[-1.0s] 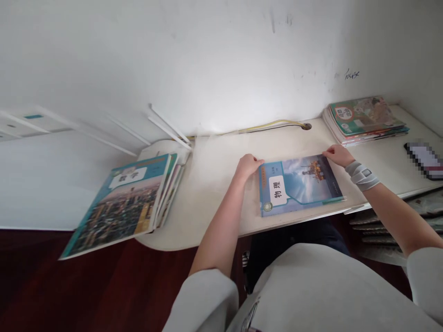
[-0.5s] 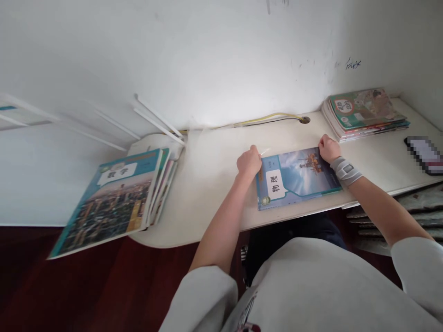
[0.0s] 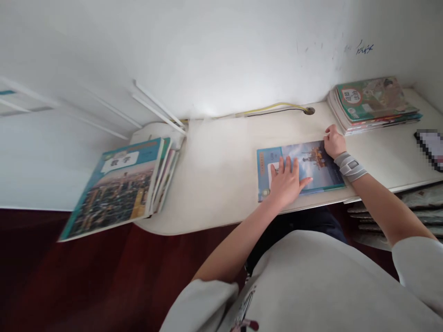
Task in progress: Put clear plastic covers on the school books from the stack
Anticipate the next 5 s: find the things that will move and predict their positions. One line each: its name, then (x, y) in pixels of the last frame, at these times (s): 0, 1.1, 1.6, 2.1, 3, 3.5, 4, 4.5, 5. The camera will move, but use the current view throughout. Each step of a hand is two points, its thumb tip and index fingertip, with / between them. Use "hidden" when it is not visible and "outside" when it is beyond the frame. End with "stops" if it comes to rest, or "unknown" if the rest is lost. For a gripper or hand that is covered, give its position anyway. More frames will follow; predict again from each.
left hand: (307, 174)/(295, 156) (279, 166)/(271, 155) (289, 158)/(284, 147) (266, 154)/(258, 150) (262, 147)/(252, 133) (261, 148)/(259, 149) (262, 150)/(259, 154) (290, 154)/(288, 146) (277, 156)/(272, 146)
right hand: (327, 137)/(325, 131) (311, 154)/(313, 141) (294, 155)/(293, 144) (314, 144)/(314, 140) (297, 144)/(292, 137) (312, 138)/(311, 140) (314, 135)/(325, 143) (292, 154)/(289, 146) (314, 149)/(317, 136)

